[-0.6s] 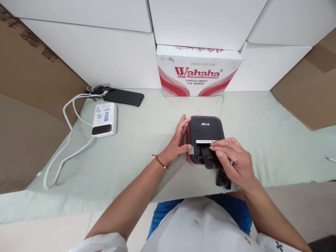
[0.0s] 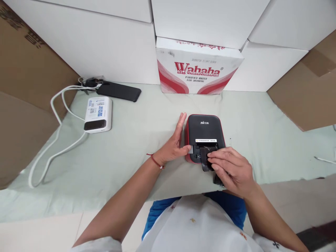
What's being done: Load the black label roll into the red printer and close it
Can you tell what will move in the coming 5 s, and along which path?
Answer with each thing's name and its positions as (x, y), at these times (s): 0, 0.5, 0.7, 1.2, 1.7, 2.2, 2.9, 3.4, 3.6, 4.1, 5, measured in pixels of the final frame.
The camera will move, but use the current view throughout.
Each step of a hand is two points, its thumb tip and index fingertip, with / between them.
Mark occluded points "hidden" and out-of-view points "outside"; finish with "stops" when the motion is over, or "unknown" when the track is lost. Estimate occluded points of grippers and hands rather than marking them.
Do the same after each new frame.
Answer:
black label roll: (207, 157) (205, 147) (209, 146) (246, 148) (237, 161) (223, 188) stops
black label roll: (218, 180) (218, 180) (218, 180) (218, 180) (218, 180) (237, 157) (212, 144) (206, 145) (205, 144) (207, 145) (209, 151)
right hand: (213, 164)/(207, 162) (207, 136)/(204, 136) (207, 136)/(202, 133) (250, 143)/(247, 136) (231, 146)/(227, 142) (237, 159)/(225, 152) (207, 138)/(203, 138) (213, 153)/(203, 146) (223, 172)/(208, 156) (231, 149)/(219, 143) (222, 145)/(203, 138)

